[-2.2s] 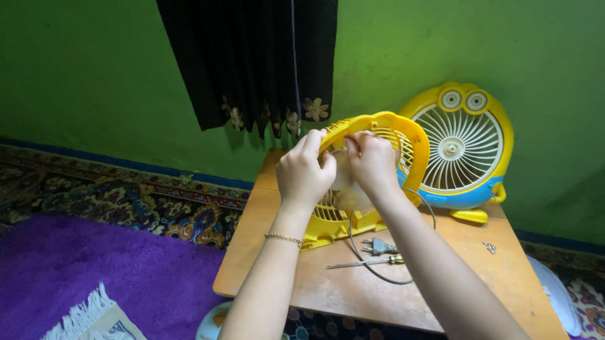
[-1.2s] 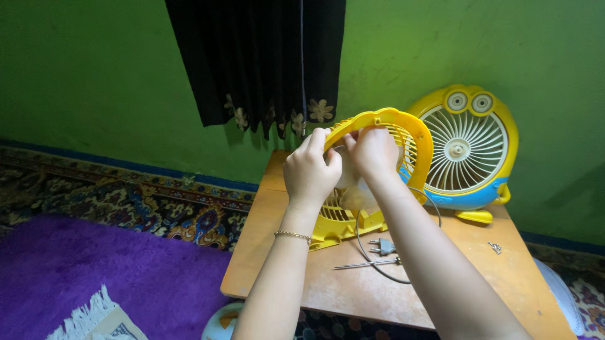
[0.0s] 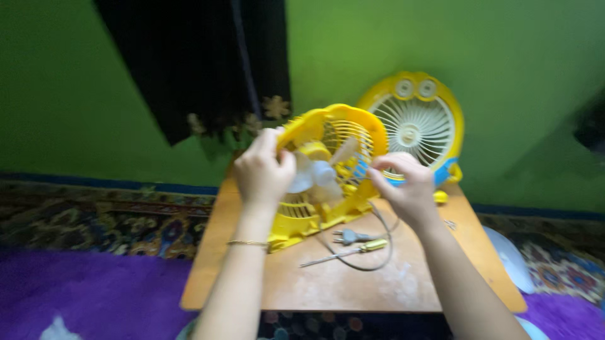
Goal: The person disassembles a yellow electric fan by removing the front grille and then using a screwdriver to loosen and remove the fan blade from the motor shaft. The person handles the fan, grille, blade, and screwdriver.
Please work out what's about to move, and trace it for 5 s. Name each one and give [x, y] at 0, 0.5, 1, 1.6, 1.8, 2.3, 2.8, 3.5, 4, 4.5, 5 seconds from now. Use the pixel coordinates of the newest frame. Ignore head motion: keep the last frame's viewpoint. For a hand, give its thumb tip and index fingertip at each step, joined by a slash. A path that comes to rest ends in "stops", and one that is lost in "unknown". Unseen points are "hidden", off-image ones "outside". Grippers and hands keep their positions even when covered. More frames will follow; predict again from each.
yellow-handled screwdriver: [352, 252] [352, 252] [352, 252] [352, 252] [352, 252] [352, 252] [352, 252] [352, 252] [352, 252] [354, 253] [391, 232]
small metal screw: hidden hidden [453, 238] [443, 232] [443, 232] [443, 232] [438, 230] hidden hidden [426, 227] [426, 227]
left hand: [280, 149]/[280, 133] [274, 145]/[273, 139] [270, 148]/[270, 145] [270, 148]/[269, 146] [269, 148]/[269, 147] [270, 149]/[270, 147] [270, 149]/[270, 146] [274, 147]/[273, 143] [276, 147]/[275, 141] [282, 149]/[282, 135] [282, 153]/[281, 139]
right hand: [372, 175]/[378, 170] [458, 248]/[463, 246] [453, 247]/[454, 243] [456, 244]/[455, 241] [456, 244]/[455, 240] [455, 244]/[453, 240] [439, 241]/[442, 234] [419, 234]/[419, 230] [414, 231]/[412, 224] [369, 254]/[366, 243] [403, 236]/[405, 219]

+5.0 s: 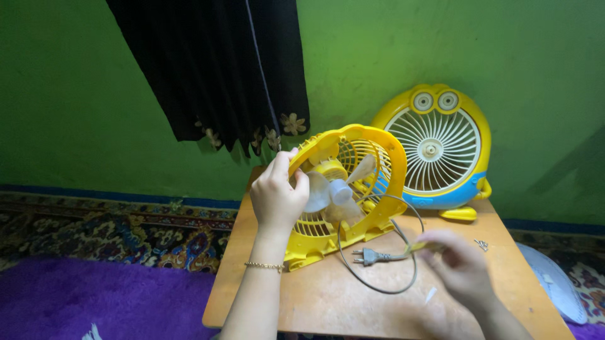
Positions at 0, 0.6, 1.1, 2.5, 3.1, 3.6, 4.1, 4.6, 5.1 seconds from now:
yellow fan body with blade and cord: [337, 193] [335, 193] [338, 194] [335, 197] [339, 193] [339, 193] [344, 195] [353, 197] [353, 194]
yellow-handled screwdriver: [408, 249] [378, 183] [371, 190] hidden [373, 187] [377, 193] [376, 191] [387, 192] [387, 191]
left hand: [296, 169]/[295, 156] [296, 168]/[295, 154] [297, 169]/[297, 156] [379, 184]/[381, 174] [345, 123]/[346, 123] [344, 124]/[346, 126] [346, 124]/[347, 124] [349, 124]/[348, 127] [334, 150]/[342, 127]
right hand: [423, 253]/[424, 236] [392, 195]/[404, 185] [380, 200]/[387, 192] [382, 210]/[389, 200] [394, 206]/[401, 195] [395, 215]/[401, 205] [391, 219]/[398, 210] [387, 209]/[395, 197] [386, 211]/[388, 197]

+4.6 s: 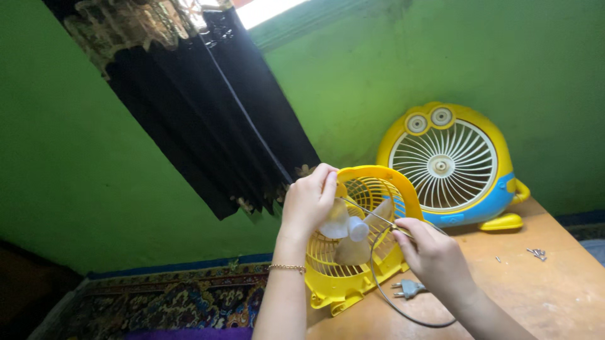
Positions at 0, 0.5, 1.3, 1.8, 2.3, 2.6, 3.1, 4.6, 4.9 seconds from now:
yellow fan body with blade and cord: [357, 234] [358, 231] [352, 230] [349, 230] stops
yellow-handled screwdriver: [386, 222] [382, 222] [373, 223] [375, 215] [383, 203] [376, 205] [380, 206] [373, 208] [376, 210]
left hand: [333, 173]/[335, 174] [331, 196]/[329, 176] [328, 201]/[328, 180] [328, 199]/[325, 181] [327, 198]/[324, 181] [328, 199]/[324, 180] [327, 195]/[326, 178] stops
right hand: [397, 237]/[401, 223] [395, 239]/[391, 226] [395, 246]/[377, 227] [379, 214]/[375, 212] [391, 208]/[390, 201] [393, 218]/[377, 208] [382, 203]/[382, 198] [379, 216]/[373, 198] [389, 219]/[388, 212]

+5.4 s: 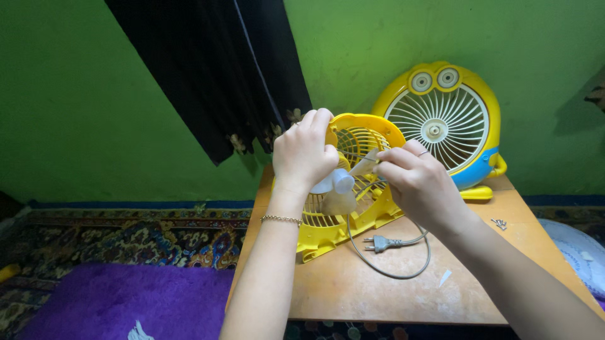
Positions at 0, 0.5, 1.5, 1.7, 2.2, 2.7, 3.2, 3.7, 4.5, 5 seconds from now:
yellow-handled screwdriver: [376, 163] [374, 162] [373, 160] [365, 161] [365, 159] [366, 160] [362, 161] [369, 161] [381, 161] [406, 252]
right hand: [388, 176]/[377, 172] [378, 166]/[384, 162] [380, 167]/[376, 159] [381, 177]/[366, 169] [379, 179]/[369, 170] [378, 171]/[371, 163] [368, 173]/[368, 165] [374, 171]/[359, 165] [397, 176]/[391, 165] [420, 260]/[419, 250]

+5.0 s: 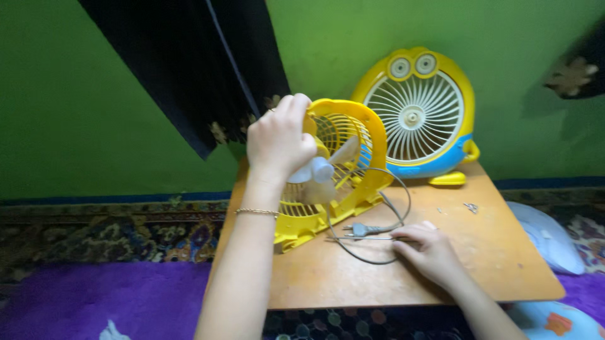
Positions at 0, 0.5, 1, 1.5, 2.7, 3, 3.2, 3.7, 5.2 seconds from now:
yellow-handled screwdriver: [383, 238] [364, 242] [364, 242] [364, 242] [392, 217] [375, 166] [363, 164] [361, 163] [361, 168]
right hand: [396, 246]/[396, 235] [364, 216]/[362, 205] [320, 144]/[321, 142] [315, 142]/[316, 140] [410, 224]/[409, 208] [401, 180]/[402, 166] [383, 176]/[385, 163] [382, 176]/[384, 163] [370, 173]/[372, 167]

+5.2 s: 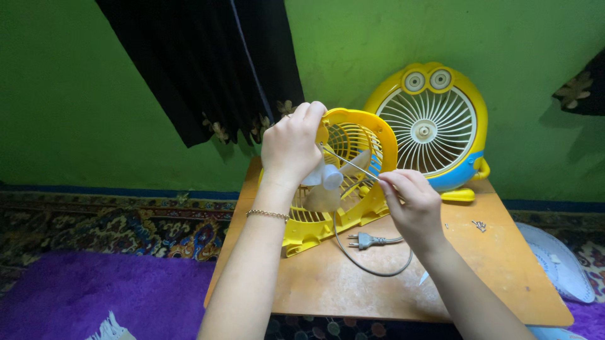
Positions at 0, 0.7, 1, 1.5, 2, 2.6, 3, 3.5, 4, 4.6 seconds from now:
yellow-handled screwdriver: [374, 177] [374, 176] [401, 189] [380, 250] [374, 250] stops
left hand: [306, 132]/[319, 115] [313, 135]/[320, 116] [308, 132]/[320, 115] [310, 138]/[320, 115] [317, 135]/[320, 115] [320, 135]/[317, 118] [316, 139]/[317, 118] stops
right hand: [382, 182]/[384, 176] [379, 180]/[380, 173] [418, 201]/[419, 193] [394, 256]/[394, 250] [333, 150]/[334, 146] [326, 147]/[333, 141] [326, 146]/[337, 142] [322, 141]/[335, 133] [323, 139]/[336, 136] [401, 232]/[397, 218]

